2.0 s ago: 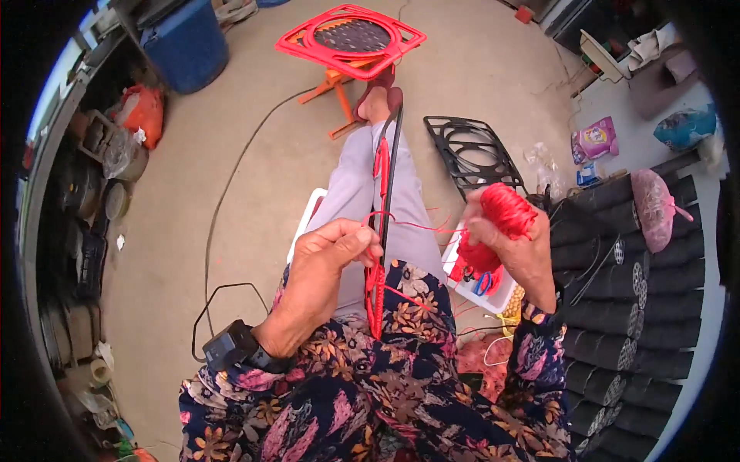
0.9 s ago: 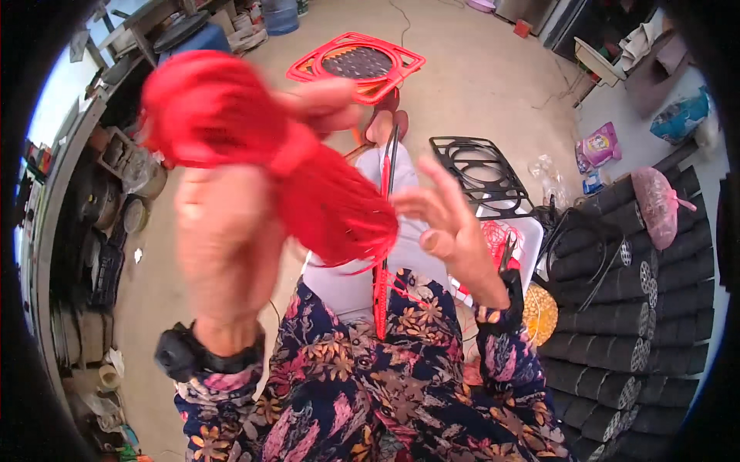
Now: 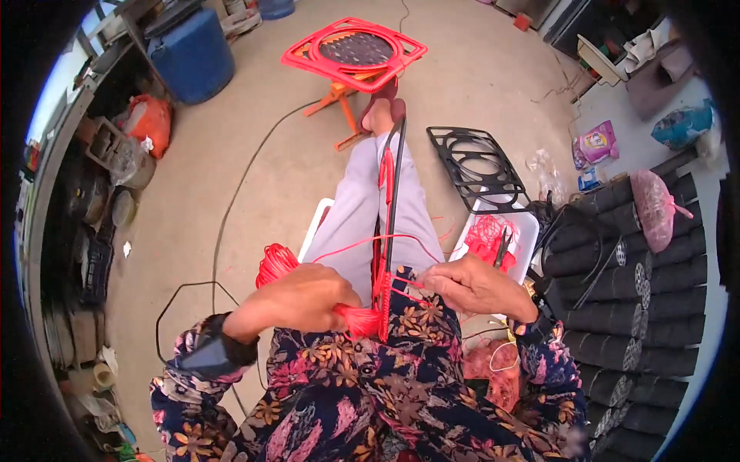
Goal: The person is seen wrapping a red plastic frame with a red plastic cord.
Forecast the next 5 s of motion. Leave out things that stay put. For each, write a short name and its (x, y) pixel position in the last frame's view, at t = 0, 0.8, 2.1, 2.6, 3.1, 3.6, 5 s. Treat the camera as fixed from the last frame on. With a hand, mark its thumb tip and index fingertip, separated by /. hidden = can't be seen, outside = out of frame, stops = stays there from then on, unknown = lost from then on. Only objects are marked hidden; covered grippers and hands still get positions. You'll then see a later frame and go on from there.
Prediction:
bundle of red plastic cord: (310, 295) (371, 289) (589, 254) (445, 288) (481, 305) (482, 386) (411, 303)
left hand: (341, 324)/(351, 310) (373, 328)/(377, 309) (387, 269)/(399, 275) (395, 271)/(407, 277) (404, 287)/(410, 276) (413, 280)/(409, 264) (379, 287)/(380, 289)
right hand: (429, 288)/(427, 292) (407, 303)/(404, 280) (639, 205)/(619, 202) (427, 287)/(428, 270) (462, 312)/(469, 300) (463, 449)/(506, 413) (417, 324)/(422, 290)

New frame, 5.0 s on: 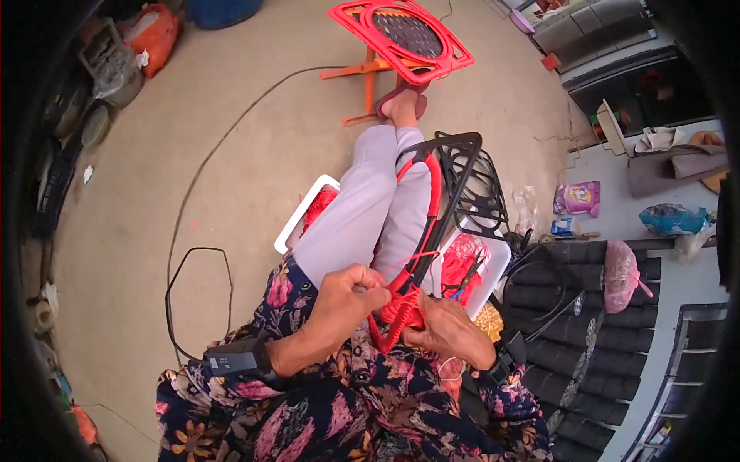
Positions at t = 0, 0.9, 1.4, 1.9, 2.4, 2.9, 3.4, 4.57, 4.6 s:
bundle of red plastic cord: (404, 311) (386, 281) (391, 279) (540, 291) (531, 302) (454, 313) (455, 315) (480, 314) (481, 314)
black frame partly wrapped in red cord: (416, 240) (416, 233) (416, 233) (406, 233) (416, 236) (421, 241) (424, 244) (434, 249) (435, 250)
left hand: (385, 293)/(384, 294) (370, 273)/(363, 275) (364, 251)/(369, 259) (371, 250)/(379, 264) (402, 280)/(415, 279) (417, 286)/(420, 286) (422, 290)/(433, 288) (416, 306)/(425, 306) (418, 306)/(427, 306)
right hand: (405, 332)/(416, 301) (393, 286)/(402, 262) (382, 293)/(399, 271) (612, 267)/(592, 241) (523, 296)/(532, 285) (444, 306)/(442, 297) (446, 314)/(448, 307) (484, 307)/(489, 295) (485, 306)/(489, 295)

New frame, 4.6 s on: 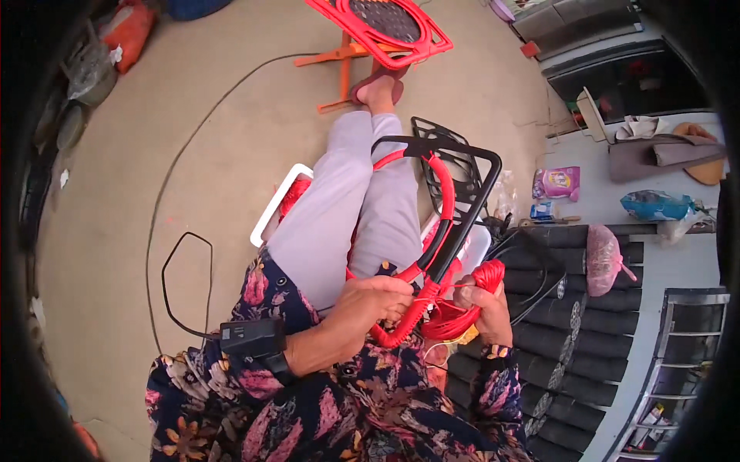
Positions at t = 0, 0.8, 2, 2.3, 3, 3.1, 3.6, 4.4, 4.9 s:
bundle of red plastic cord: (465, 300) (461, 303) (571, 268) (401, 300) (282, 275) (288, 279) (342, 291) (440, 285) (479, 249)
black frame partly wrapped in red cord: (416, 237) (414, 232) (423, 246) (423, 246) (423, 246) (423, 246) (430, 239) (442, 226) (436, 236)
left hand: (401, 295)/(410, 294) (403, 282)/(410, 282) (663, 212)/(639, 182) (178, 342)/(480, 203) (339, 305)/(345, 289) (341, 306)/(349, 286) (380, 304)/(398, 277) (405, 282)/(416, 261) (403, 268)/(404, 260)
right hand: (468, 292)/(472, 280) (455, 298)/(458, 286) (426, 328)/(386, 236) (503, 296)/(484, 256) (416, 278)/(411, 269) (403, 296)/(405, 279) (390, 322)/(385, 288) (457, 300)/(459, 268) (509, 260)/(514, 244)

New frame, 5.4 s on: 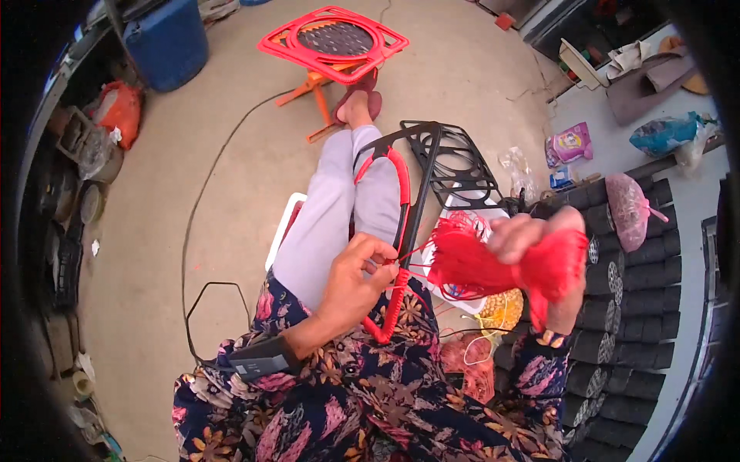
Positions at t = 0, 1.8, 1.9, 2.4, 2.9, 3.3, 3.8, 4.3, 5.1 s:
bundle of red plastic cord: (506, 261) (463, 288) (459, 292) (470, 292) (493, 305) (483, 315) (479, 312) (491, 301) (511, 273)
black frame partly wrapped in red cord: (393, 229) (392, 221) (392, 221) (393, 223) (406, 232) (420, 229) (431, 225) (427, 224) (402, 214)
left hand: (394, 270)/(394, 260) (410, 284)/(396, 267) (413, 282)/(399, 266) (407, 277)/(398, 250) (424, 272)/(429, 268) (441, 273)/(442, 269) (436, 273)/(439, 273) (424, 268)/(430, 268) (401, 254)/(407, 236)
right hand: (570, 256)/(533, 238) (439, 297)/(449, 295) (436, 301)/(444, 299) (462, 286)/(467, 280) (500, 281)/(507, 287) (490, 291)/(491, 299) (483, 293)/(485, 300) (503, 286)/(499, 291) (496, 275)/(499, 269)

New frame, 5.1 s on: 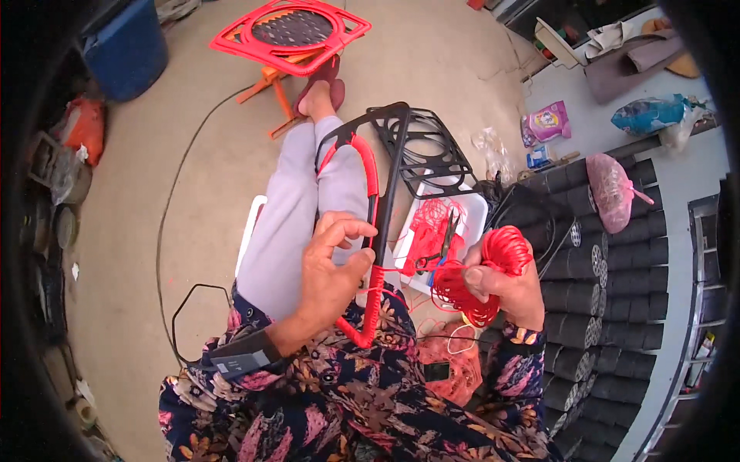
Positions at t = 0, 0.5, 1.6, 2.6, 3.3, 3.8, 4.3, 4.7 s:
bundle of red plastic cord: (483, 273) (447, 238) (376, 291) (360, 242) (332, 242) (312, 245) (327, 257) (340, 255)
black frame partly wrapped in red cord: (356, 219) (354, 226) (335, 227) (344, 228) (331, 227) stops
left hand: (365, 256)/(370, 236) (369, 239)/(372, 252) (334, 253)/(339, 256) (340, 244)/(339, 233) (325, 239)/(332, 225) (298, 240)/(302, 226) (316, 250)/(320, 235) (302, 241)/(310, 239)
right hand: (467, 276)/(471, 268) (410, 236)/(416, 230) (385, 301)/(379, 279) (361, 262)/(362, 245) (356, 261)/(353, 205) (359, 253)/(357, 239) (343, 268)/(341, 240) (354, 274)/(354, 244)

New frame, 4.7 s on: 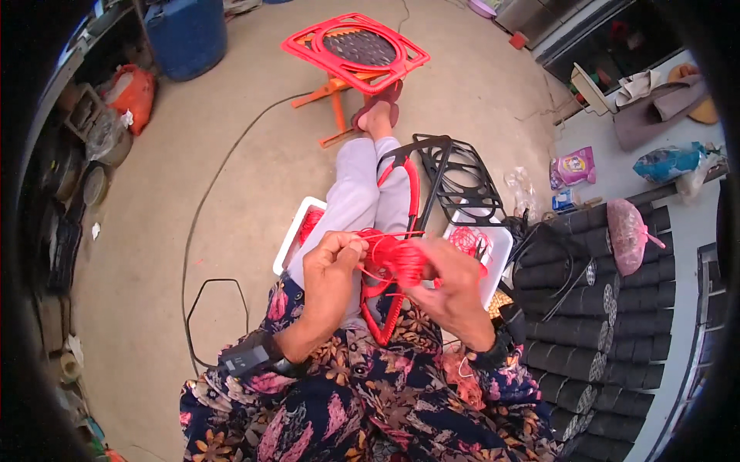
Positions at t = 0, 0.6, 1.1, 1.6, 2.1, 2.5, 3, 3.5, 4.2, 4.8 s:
bundle of red plastic cord: (395, 261) (521, 324) (490, 297) (514, 311) (501, 299) (460, 303) (462, 291) (460, 304) (466, 295) (453, 299)
black frame partly wrapped in red cord: (399, 233) (402, 237) (415, 242) (465, 240) (457, 232) (397, 246) (395, 246) (391, 251) (399, 251) (388, 253)
left hand: (357, 244)/(365, 244) (403, 260)/(407, 256) (414, 275)/(424, 269) (483, 272)/(482, 267) (462, 283)/(466, 276) (413, 265)/(416, 274) (405, 273)/(408, 283) (398, 286)/(402, 293) (399, 286)/(403, 292) (407, 285)/(409, 291)
right hand: (405, 280)/(411, 252) (573, 278)/(555, 284) (479, 299)/(481, 291) (511, 298)/(511, 287) (495, 289)/(495, 286) (442, 299)/(444, 296) (445, 287)/(440, 285) (443, 307)/(444, 306) (461, 279)/(452, 285) (435, 292)/(436, 305)

